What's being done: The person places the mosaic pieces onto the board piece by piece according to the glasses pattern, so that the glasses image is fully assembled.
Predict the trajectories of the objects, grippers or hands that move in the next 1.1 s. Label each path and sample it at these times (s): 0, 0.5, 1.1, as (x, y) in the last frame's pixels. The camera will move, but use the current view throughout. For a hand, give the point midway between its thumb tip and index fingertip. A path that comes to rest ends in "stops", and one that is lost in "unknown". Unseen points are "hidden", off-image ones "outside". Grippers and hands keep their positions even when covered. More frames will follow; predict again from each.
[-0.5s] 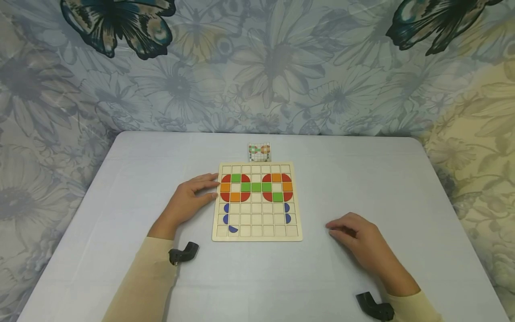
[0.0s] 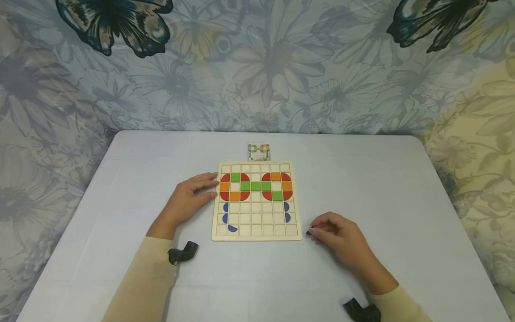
blue semicircle mosaic piece: (309, 233) (281, 230) (280, 229)
right hand: (318, 230) (290, 229) (289, 229)

